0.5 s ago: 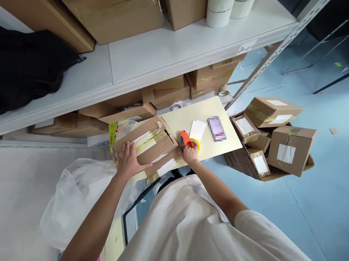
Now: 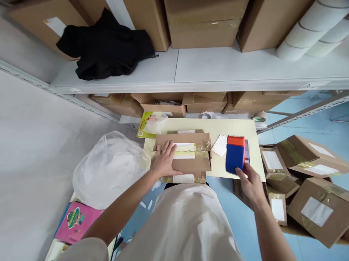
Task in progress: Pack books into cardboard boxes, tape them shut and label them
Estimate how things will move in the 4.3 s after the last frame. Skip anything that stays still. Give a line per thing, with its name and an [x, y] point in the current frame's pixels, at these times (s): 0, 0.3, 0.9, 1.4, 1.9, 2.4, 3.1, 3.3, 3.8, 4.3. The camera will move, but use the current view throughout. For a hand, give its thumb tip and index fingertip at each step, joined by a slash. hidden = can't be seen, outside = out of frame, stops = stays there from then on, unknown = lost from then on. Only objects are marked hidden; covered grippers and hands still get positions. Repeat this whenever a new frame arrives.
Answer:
small cardboard box with white labels: [183, 154] [180, 157] [159, 165] [159, 165] [159, 165] [168, 163] [172, 159] [174, 158] [172, 148] [176, 146]
blue and orange tape dispenser: [236, 154] [212, 146] [177, 149] [166, 150] [185, 155] [185, 157] [188, 154] [211, 151] [214, 147] [219, 147]
left hand: [180, 174]/[177, 146] [181, 174]/[178, 147] [165, 140]/[176, 142] [157, 138]/[159, 144] [149, 148]/[150, 153] [153, 150]/[152, 143] [163, 169]/[171, 138] [163, 169]/[171, 138] [168, 170]/[176, 139] [183, 172]/[189, 141]
right hand: [236, 169]/[237, 171] [231, 146]/[236, 157] [195, 140]/[203, 148] [187, 140]/[198, 148] [197, 145]/[208, 153] [196, 147]/[208, 153] [197, 146]/[212, 152] [218, 144]/[233, 150] [219, 145]/[227, 150] [225, 145]/[234, 150]

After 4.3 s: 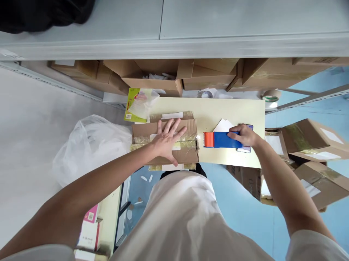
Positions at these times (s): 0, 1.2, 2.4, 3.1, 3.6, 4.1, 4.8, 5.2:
small cardboard box with white labels: [166, 143] [175, 147] [147, 157] [153, 155] [153, 155] [146, 163] [145, 153] [146, 146]
blue and orange tape dispenser: [223, 140] [247, 152] [216, 155] stops
left hand: [178, 164]/[186, 128] [192, 169]/[208, 147] [128, 147]/[144, 133] [141, 125]/[148, 122] [139, 161]/[143, 142] [127, 127]/[120, 112] [152, 158]/[140, 126] [158, 160]/[147, 130]
right hand: [229, 135]/[239, 140] [218, 144]/[223, 146] [186, 162]/[196, 134] [204, 128]/[198, 127] [198, 170]/[201, 154] [224, 133]/[229, 118] [181, 139]/[179, 111] [147, 126]/[159, 104]

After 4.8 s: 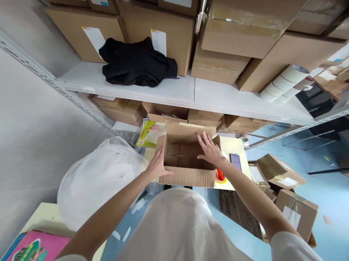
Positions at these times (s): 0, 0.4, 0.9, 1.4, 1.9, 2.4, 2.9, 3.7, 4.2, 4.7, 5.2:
small cardboard box with white labels: [189, 156] [190, 156] [187, 151] [186, 151] [189, 149] [191, 153] [198, 156] [196, 155] [194, 151] [192, 149] [192, 158]
yellow-green book with clear plastic sleeves: [151, 134] [151, 134] [154, 135] [152, 137] [146, 132] [135, 124] [208, 131] [200, 157] [200, 157] hidden hidden
left hand: [173, 174]/[165, 146] [178, 175]/[170, 150] [152, 137]/[138, 131] [148, 143]/[144, 139] [140, 140]/[136, 135] [125, 138]/[120, 129] [184, 129]/[187, 120] [161, 153]/[164, 145] [169, 166]/[173, 160] [171, 158]/[168, 145] [168, 159]/[165, 143]
right hand: [197, 157]/[197, 137] [169, 147]/[178, 133] [168, 149]/[178, 134] [167, 148]/[178, 134] [178, 145]/[181, 133] [210, 157]/[213, 145] [226, 155]/[220, 148] [222, 154]/[217, 148] [218, 167]/[215, 162] [212, 146]/[215, 134] [211, 166]/[210, 153]

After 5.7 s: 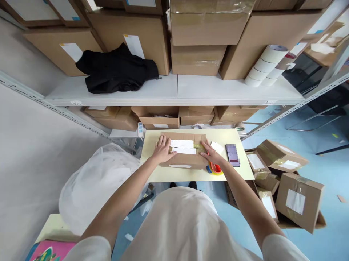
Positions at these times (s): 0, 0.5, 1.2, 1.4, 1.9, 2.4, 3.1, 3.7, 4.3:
blue and orange tape dispenser: [215, 168] [216, 162] [216, 141] [192, 146] [195, 145] [198, 143] [199, 146] [200, 145] [219, 150]
left hand: [175, 152]/[168, 138] [179, 168]/[169, 144] [180, 168]/[171, 147] [180, 168]/[171, 148] [180, 142]/[183, 146] [154, 143]/[154, 147] [157, 152]/[154, 149] [167, 168]/[171, 139] [172, 169]/[170, 142]
right hand: [201, 153]/[201, 141] [205, 169]/[208, 163] [224, 136]/[221, 138] [195, 137]/[198, 141] [195, 138]/[198, 142] [196, 137]/[198, 140] [196, 139]/[199, 142] [198, 138]/[200, 142] [219, 144]/[219, 147]

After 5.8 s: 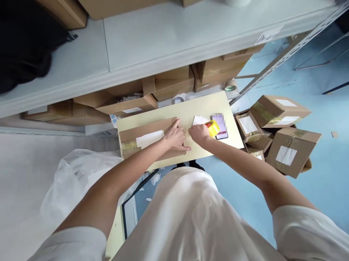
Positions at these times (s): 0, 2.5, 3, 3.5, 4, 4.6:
small cardboard box with white labels: [152, 141] [141, 141] [141, 139] [164, 129] [169, 128] [169, 128]
blue and orange tape dispenser: [212, 129] [189, 150] [195, 141] [202, 141] [203, 143] [206, 131]
left hand: [191, 148]/[186, 141] [122, 142]/[115, 134] [167, 133]/[168, 121] [186, 125]/[185, 118] [206, 127]/[201, 133] [198, 122]/[194, 123]
right hand: [182, 134]/[184, 131] [171, 134]/[174, 128] [189, 151]/[193, 148] [201, 152]/[204, 153] [208, 153]/[206, 152] [208, 136]/[204, 142]

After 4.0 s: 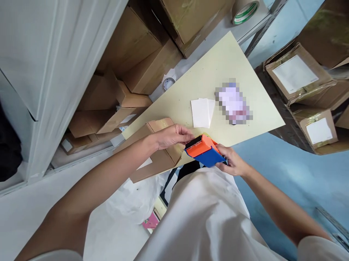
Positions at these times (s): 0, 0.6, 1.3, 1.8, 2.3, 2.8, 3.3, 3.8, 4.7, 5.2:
small cardboard box with white labels: [149, 151] [149, 151] [159, 149] [152, 154] [147, 159] [134, 174] [143, 175] [141, 170] [118, 167] [120, 164]
blue and orange tape dispenser: [205, 151] [204, 135] [196, 168] [191, 167] [187, 142] [175, 137] [191, 171] [191, 181] [181, 136] [178, 174]
left hand: [197, 137]/[195, 144] [190, 122]/[185, 125] [168, 133]/[168, 128] [160, 146]/[166, 130] [147, 135]/[144, 123] [159, 143]/[152, 120] [159, 142]/[148, 120] [148, 140]/[130, 120] [149, 145]/[132, 125] [148, 142]/[130, 124]
right hand: [215, 164]/[214, 159] [210, 140]/[208, 145] [198, 160]/[193, 164] [195, 160]/[189, 161] [194, 131]/[189, 138] [181, 127]/[181, 124] [200, 174]/[197, 151] [199, 184]/[202, 161] [193, 138]/[184, 120] [184, 179]/[188, 160]

